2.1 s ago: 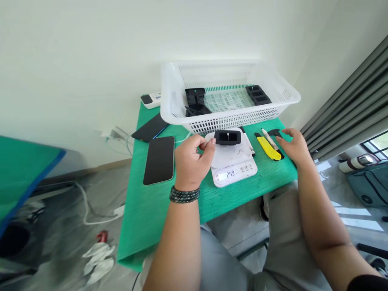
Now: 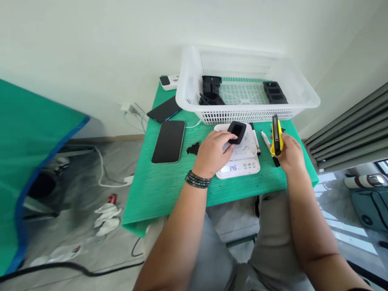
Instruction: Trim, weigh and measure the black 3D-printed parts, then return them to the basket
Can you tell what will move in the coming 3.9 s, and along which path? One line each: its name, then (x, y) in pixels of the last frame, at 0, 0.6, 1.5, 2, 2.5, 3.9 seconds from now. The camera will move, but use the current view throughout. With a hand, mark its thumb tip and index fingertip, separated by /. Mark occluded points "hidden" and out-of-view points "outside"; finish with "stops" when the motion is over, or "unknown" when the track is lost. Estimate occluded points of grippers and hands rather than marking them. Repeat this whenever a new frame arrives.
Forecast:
black 3D-printed part: (236, 132) (239, 134) (236, 142) (235, 146) (218, 136) (234, 136)
yellow and black utility knife: (276, 136) (266, 131) (263, 136) (263, 140) (266, 147) (260, 147)
left hand: (232, 146)/(238, 140) (229, 146)/(236, 144) (230, 144)/(225, 143) (228, 149)/(225, 148) (211, 138)/(207, 136) (235, 146)/(226, 140)
right hand: (280, 134)/(277, 136) (264, 145)/(265, 130) (259, 148)/(262, 135) (260, 151)/(264, 137) (267, 154)/(264, 143) (263, 158)/(257, 157)

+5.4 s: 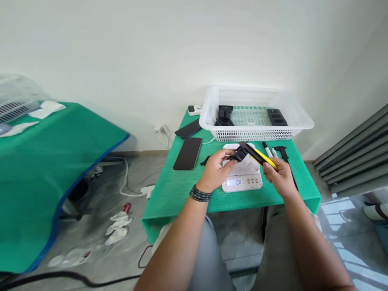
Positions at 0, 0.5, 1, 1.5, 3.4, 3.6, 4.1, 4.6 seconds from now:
black 3D-printed part: (240, 154) (225, 156) (237, 154) (240, 157) (234, 159) (240, 162) (245, 164) (236, 158)
left hand: (238, 159)/(236, 155) (216, 149)/(221, 155) (235, 156)/(235, 155) (240, 161)/(239, 159) (228, 166)/(231, 165) (235, 171)/(235, 170) (244, 168)/(245, 166) (235, 160)/(237, 162)
right hand: (260, 162)/(263, 170) (265, 156)/(268, 168) (261, 162)/(265, 171) (265, 160)/(269, 170) (263, 158)/(265, 170) (269, 157)/(262, 161) (266, 165)/(258, 161) (259, 164)/(258, 170)

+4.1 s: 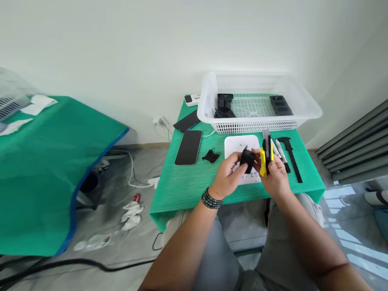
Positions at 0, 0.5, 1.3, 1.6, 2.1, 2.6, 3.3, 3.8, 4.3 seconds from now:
black 3D-printed part: (247, 159) (239, 153) (235, 156) (240, 154) (244, 152) (236, 153) (239, 156) (231, 153) hidden
yellow and black utility knife: (267, 154) (261, 151) (255, 152) (263, 150) (265, 149) (255, 152) (266, 150) (258, 154) (257, 160)
left hand: (247, 163)/(248, 161) (237, 155)/(239, 156) (228, 150)/(234, 151) (238, 159)/(238, 154) (240, 163)/(240, 158) (242, 155)/(239, 155) (242, 160)/(240, 161) (224, 150)/(230, 150) unknown
right hand: (270, 161)/(261, 156) (263, 159)/(262, 164) (260, 158)/(260, 165) (262, 156)/(266, 166) (270, 149)/(264, 155) (259, 160)/(257, 157) (267, 155)/(269, 162) (259, 159)/(262, 165) (261, 156)/(260, 165)

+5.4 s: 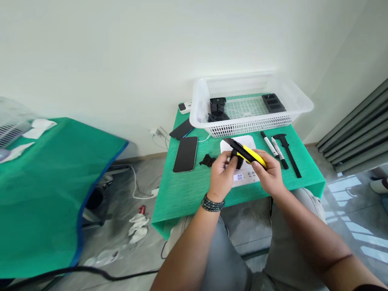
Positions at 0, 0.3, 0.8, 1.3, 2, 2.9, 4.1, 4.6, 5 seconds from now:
black 3D-printed part: (238, 160) (230, 154) (234, 155) (226, 154) (232, 155) (233, 148) (237, 153) (230, 153) (232, 152)
yellow and black utility knife: (247, 154) (248, 159) (256, 149) (261, 146) (265, 144) (268, 140) (263, 142) (254, 149) (253, 155)
left hand: (238, 155)/(240, 157) (229, 153)/(231, 155) (235, 157)/(236, 158) (212, 150)/(226, 148) (230, 162)/(234, 157) (233, 149)/(236, 148) (234, 158)/(237, 151) (233, 156)/(231, 157) (236, 153)/(234, 153)
right hand: (252, 161)/(250, 156) (249, 162)/(250, 162) (258, 155)/(261, 162) (262, 150)/(265, 158) (265, 146)/(269, 157) (262, 150)/(265, 146) (266, 145)/(269, 153) (259, 155)/(262, 160) (254, 162)/(258, 163)

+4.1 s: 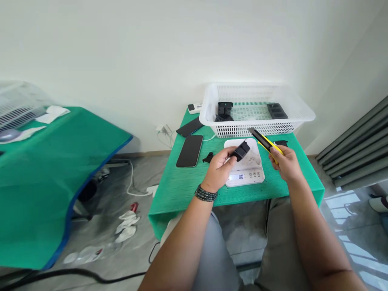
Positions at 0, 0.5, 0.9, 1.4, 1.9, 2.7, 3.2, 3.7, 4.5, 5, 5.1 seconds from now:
black 3D-printed part: (241, 151) (234, 151) (236, 151) (227, 151) (222, 139) (247, 153) (231, 147) (232, 150) (241, 145) (250, 154) (252, 153)
yellow and black utility knife: (266, 144) (257, 149) (255, 155) (266, 146) (268, 143) (270, 143) (265, 145) (270, 146) (264, 149) (261, 146) (261, 146)
left hand: (238, 155)/(240, 150) (238, 153)/(234, 155) (240, 151)/(237, 152) (223, 145)/(228, 146) (230, 149)/(221, 138) (248, 164)/(247, 160) (234, 152)/(233, 150) (240, 154)/(234, 154) (240, 153)/(243, 151) (256, 158)/(253, 157) (257, 158)/(255, 156)
right hand: (269, 146)/(271, 155) (262, 154)/(264, 161) (257, 161)/(259, 163) (266, 149)/(272, 159) (272, 146)/(272, 154) (270, 146)/(273, 155) (263, 151)/(268, 155) (268, 153)/(269, 143) (266, 156)/(267, 144) (246, 164)/(245, 148) (246, 161)/(245, 147)

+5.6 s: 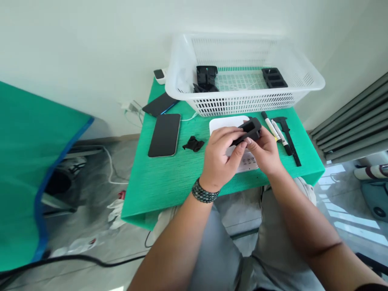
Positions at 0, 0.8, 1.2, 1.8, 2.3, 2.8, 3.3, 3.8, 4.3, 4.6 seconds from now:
black 3D-printed part: (249, 131) (237, 131) (232, 128) (229, 130) (214, 126) (222, 131) (225, 131) (228, 131) (221, 132) (220, 130)
black caliper: (289, 139) (289, 139) (289, 139) (286, 136) (244, 130) (207, 167) (221, 162) (221, 158) (214, 160) (217, 160)
left hand: (246, 142)/(247, 135) (238, 143)/(234, 140) (229, 140)/(229, 139) (226, 135)/(229, 137) (218, 135)/(214, 137) (220, 141)/(201, 114) unknown
right hand: (244, 139)/(239, 121) (264, 128)/(261, 122) (279, 125)/(277, 124) (285, 134)/(287, 126) (252, 133)/(257, 134) (215, 155)/(218, 164) (222, 152)/(229, 167) (223, 151)/(228, 174) (219, 158)/(214, 176) (220, 158)/(223, 176)

